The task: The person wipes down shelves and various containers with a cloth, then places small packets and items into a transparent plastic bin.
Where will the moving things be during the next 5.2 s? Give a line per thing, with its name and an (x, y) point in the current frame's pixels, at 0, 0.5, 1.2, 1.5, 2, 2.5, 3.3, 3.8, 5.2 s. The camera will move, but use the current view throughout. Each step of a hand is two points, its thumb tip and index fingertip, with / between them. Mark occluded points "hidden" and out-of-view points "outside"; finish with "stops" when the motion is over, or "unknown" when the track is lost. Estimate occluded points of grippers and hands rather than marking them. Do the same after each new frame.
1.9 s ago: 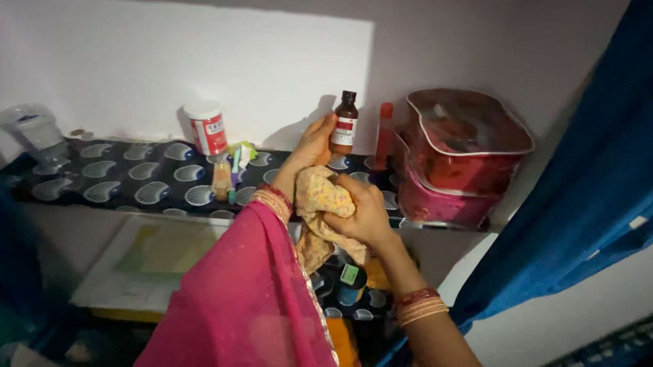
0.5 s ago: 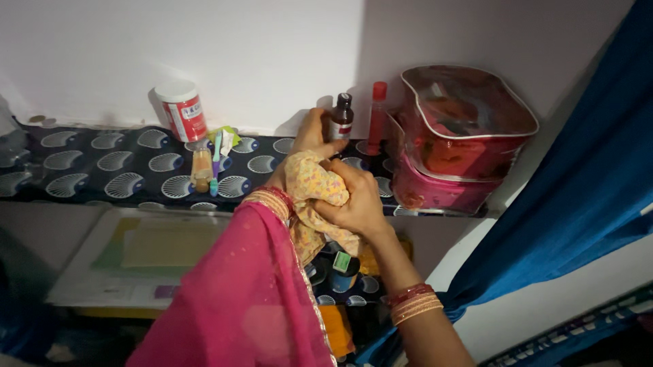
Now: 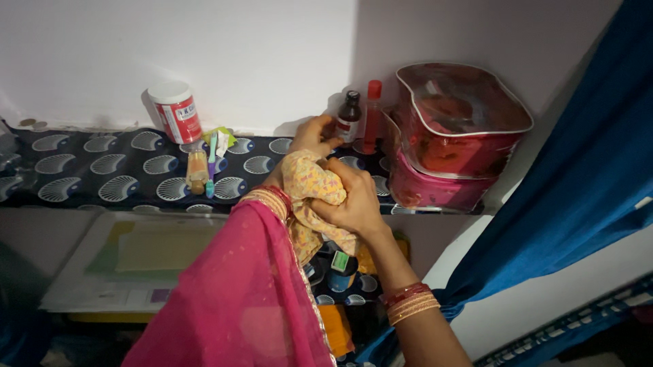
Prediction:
yellow patterned cloth: (311, 192) (316, 190) (311, 188) (325, 152) (310, 154) (314, 195) (322, 203) (321, 204) (239, 172)
red jar with white lid: (179, 113) (179, 113) (171, 94) (248, 137) (275, 168) (292, 125) (329, 127) stops
toothbrushes: (212, 163) (212, 163) (212, 163) (212, 163) (212, 163) (212, 163) hidden hidden (221, 136)
left hand: (341, 141)/(334, 123) (319, 113)/(308, 101) (209, 107)/(166, 81) (262, 155)/(247, 104) (297, 191)/(272, 137) (312, 127)/(287, 101) (257, 133)/(232, 113) (219, 163)/(211, 149) (225, 194)/(221, 167)
right hand: (313, 201)/(319, 168) (319, 195)/(322, 167) (316, 177)/(326, 162) (325, 151)/(346, 116) (320, 137)/(289, 124) (306, 221)/(326, 186) (324, 221)/(334, 185) (321, 218)/(331, 184) (230, 191)/(236, 153)

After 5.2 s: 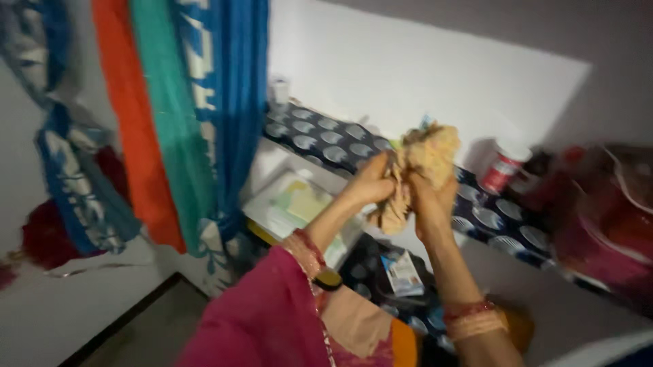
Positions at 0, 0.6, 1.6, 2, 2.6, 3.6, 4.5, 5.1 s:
yellow patterned cloth: (423, 165) (399, 181) (467, 211) (464, 208) (464, 207) (464, 206) (480, 221) (477, 221)
toothbrushes: (416, 138) (338, 127) (428, 148) (458, 155) (468, 162) hidden hidden hidden
small tan bottle: hidden (322, 130) hidden hidden hidden (492, 153) (517, 189) (523, 184)
left hand: (400, 177)/(407, 158) (339, 135)/(335, 134) (470, 150)/(471, 153) (444, 154)/(450, 146) (460, 158)/(459, 153) (479, 151)/(498, 129) (523, 189)/(531, 172) (519, 170)/(524, 165)
right hand: (412, 175)/(426, 152) (394, 183)/(415, 159) (458, 227)/(473, 194) (456, 225)/(473, 192) (456, 225)/(474, 191) (457, 217)/(481, 187) (457, 211)/(474, 189) (457, 211)/(473, 191)

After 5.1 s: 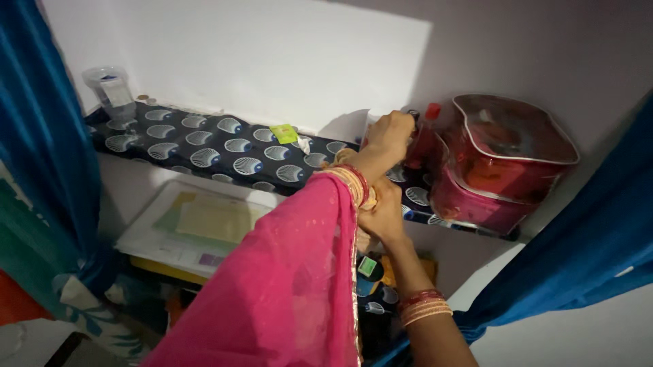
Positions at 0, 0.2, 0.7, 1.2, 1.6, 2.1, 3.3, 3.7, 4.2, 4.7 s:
yellow patterned cloth: (365, 202) (364, 202) (350, 190) (350, 189) (350, 187) (298, 170) (308, 157) (316, 157) (309, 155) (300, 155)
small green packet: (285, 134) (285, 134) (287, 134) (289, 134) (292, 132) (157, 53) (104, 88) stops
left hand: (399, 138)/(402, 132) (403, 131)/(404, 124) (305, 144)/(302, 136) (281, 135)/(281, 132) (282, 136)/(283, 133) (150, 60)/(152, 51) (237, 111)/(240, 109) (296, 134)/(289, 128) (251, 105)/(249, 101) (169, 116)/(169, 118)
right hand: (345, 197)/(355, 174) (346, 197)/(354, 173) (343, 202)/(356, 173) (342, 200)/(355, 170) (342, 201)/(354, 170) (289, 179)/(299, 156) (300, 156)/(318, 147) (311, 155)/(327, 148) (304, 153)/(321, 142) (291, 156)/(311, 142)

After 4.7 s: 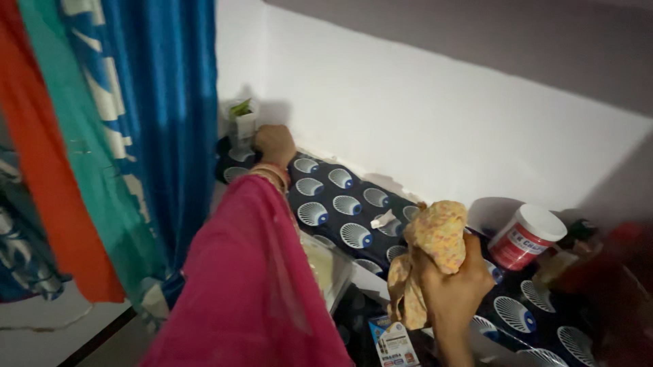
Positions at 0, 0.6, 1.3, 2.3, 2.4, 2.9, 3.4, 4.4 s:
left hand: (281, 135)/(280, 136) (269, 127)/(259, 123) (268, 128)/(259, 125) (282, 123)/(275, 125) (287, 114)/(283, 116) (279, 129)/(278, 131) (272, 126)/(267, 128) (271, 123)/(263, 123)

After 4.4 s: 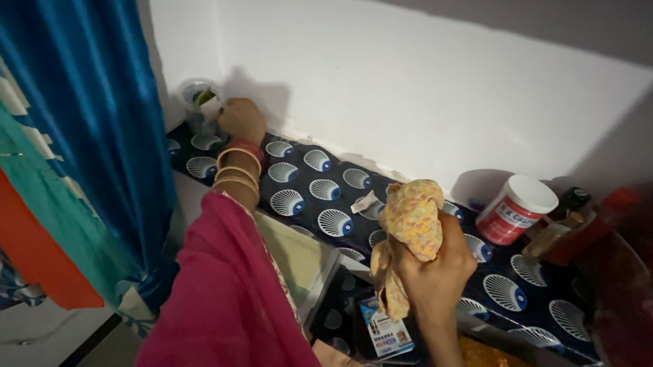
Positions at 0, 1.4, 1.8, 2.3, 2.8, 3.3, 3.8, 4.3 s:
yellow patterned cloth: (410, 226) (411, 228) (423, 224) (428, 219) (403, 221) (395, 249) (391, 248) (385, 196)
small green packet: (204, 97) hidden hidden hidden hidden hidden (482, 183) (483, 180)
transparent plastic cup: (202, 108) hidden (210, 107) (217, 108) (326, 107) (466, 183) (471, 191) (467, 191)
left hand: (242, 107)/(234, 108) (218, 79)/(217, 77) (206, 78)/(206, 69) (224, 99)/(219, 93) (326, 111)/(344, 89) (464, 190)/(474, 174) (489, 200)/(488, 166) (280, 186)/(269, 168)
right hand: (395, 227)/(427, 210) (397, 229)/(430, 210) (405, 226)/(455, 208) (415, 223)/(467, 217) (400, 229)/(439, 208) (397, 234)/(425, 204) (396, 228)/(424, 205) (376, 191)/(419, 178)

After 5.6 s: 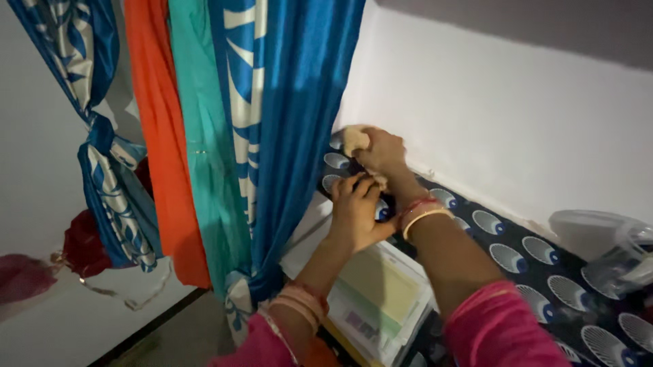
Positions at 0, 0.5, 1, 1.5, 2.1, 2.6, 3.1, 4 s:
yellow patterned cloth: (357, 145) (350, 140) (345, 166) (343, 172) (472, 311) (537, 348) (519, 354) (508, 325)
left hand: (398, 216)/(382, 186) (395, 217)/(380, 183) (394, 221)/(387, 186) (376, 221)/(370, 202) (411, 253)/(423, 224) (451, 285)/(452, 232) (371, 241)/(416, 233) (462, 229)/(409, 199)
right hand: (360, 152)/(368, 131) (352, 142)/(350, 124) (338, 158)/(344, 133) (341, 163)/(333, 159) (489, 325)/(455, 298) outside/(548, 330) outside/(522, 337) (523, 344)/(518, 292)

